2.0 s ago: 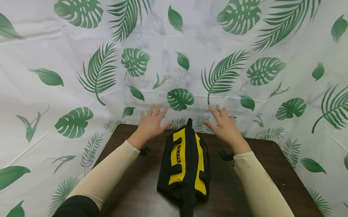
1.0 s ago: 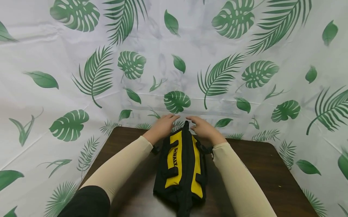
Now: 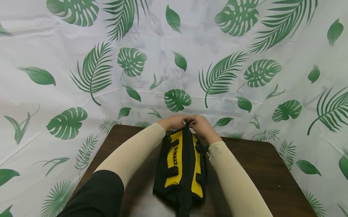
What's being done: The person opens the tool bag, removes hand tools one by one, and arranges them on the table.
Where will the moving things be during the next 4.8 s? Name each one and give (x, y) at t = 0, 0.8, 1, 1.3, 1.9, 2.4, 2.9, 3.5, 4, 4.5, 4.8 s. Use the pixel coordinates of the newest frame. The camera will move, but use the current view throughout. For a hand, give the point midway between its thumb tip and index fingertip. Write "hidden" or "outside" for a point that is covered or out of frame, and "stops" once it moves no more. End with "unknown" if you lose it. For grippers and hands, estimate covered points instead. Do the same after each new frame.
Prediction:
left hand: (190, 124) (188, 126) (188, 126) (187, 126) (187, 127) (187, 126) (187, 124) (186, 122) (188, 129) (184, 149) (170, 149)
right hand: (190, 124) (190, 126) (190, 126) (189, 131) (190, 144) (190, 162) (189, 185) (186, 203) (186, 178) (193, 163) (205, 155)

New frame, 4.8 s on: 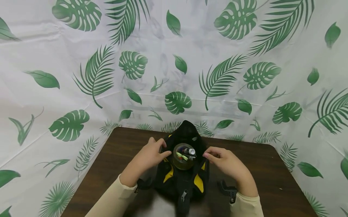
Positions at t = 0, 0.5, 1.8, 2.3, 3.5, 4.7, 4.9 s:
glue stick with blue cap: (189, 151) (189, 151) (189, 151) (189, 151) (188, 150) (194, 144) (196, 141)
left hand: (170, 151) (167, 151) (162, 141) (165, 142) (165, 142) unknown
right hand: (205, 157) (207, 157) (213, 148) (205, 144) (189, 146) (197, 139) (201, 136)

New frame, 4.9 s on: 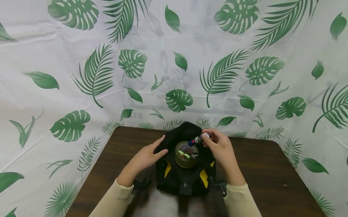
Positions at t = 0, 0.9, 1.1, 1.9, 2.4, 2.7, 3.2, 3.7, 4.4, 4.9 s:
glue stick with blue cap: (198, 140) (237, 140) (237, 142) (231, 148) (227, 149) (228, 149) (227, 150) stops
right hand: (203, 134) (251, 139) (249, 143) (233, 149) (230, 152) (229, 152) (229, 153) (233, 149) (222, 136) (196, 140)

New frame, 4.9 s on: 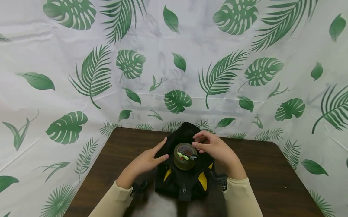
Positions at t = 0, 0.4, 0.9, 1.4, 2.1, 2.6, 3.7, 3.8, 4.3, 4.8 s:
black and silver utility knife: (192, 157) (192, 157) (192, 156) (189, 150) (194, 139) (214, 129) (245, 150) (243, 152) (240, 154) (237, 154)
right hand: (195, 142) (189, 147) (190, 153) (192, 152) (198, 132) (225, 127) (255, 153) (253, 155) (243, 157) (241, 160)

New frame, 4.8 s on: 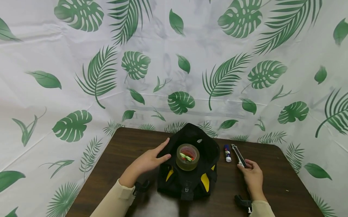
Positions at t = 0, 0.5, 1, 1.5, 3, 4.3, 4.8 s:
right hand: (243, 162) (243, 163) (243, 162) (251, 159) (211, 143) (183, 153) (186, 158)

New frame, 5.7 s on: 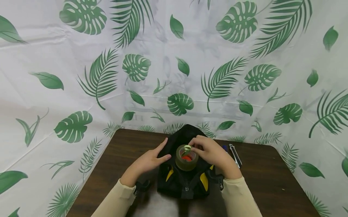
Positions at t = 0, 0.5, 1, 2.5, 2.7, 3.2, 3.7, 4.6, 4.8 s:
light green scissors: (189, 148) (203, 144) (238, 144) (255, 156) (253, 157) (250, 157) (246, 159) stops
right hand: (191, 150) (210, 148) (248, 145) (265, 157) (263, 158) (257, 161) (250, 164) (265, 159) (268, 159)

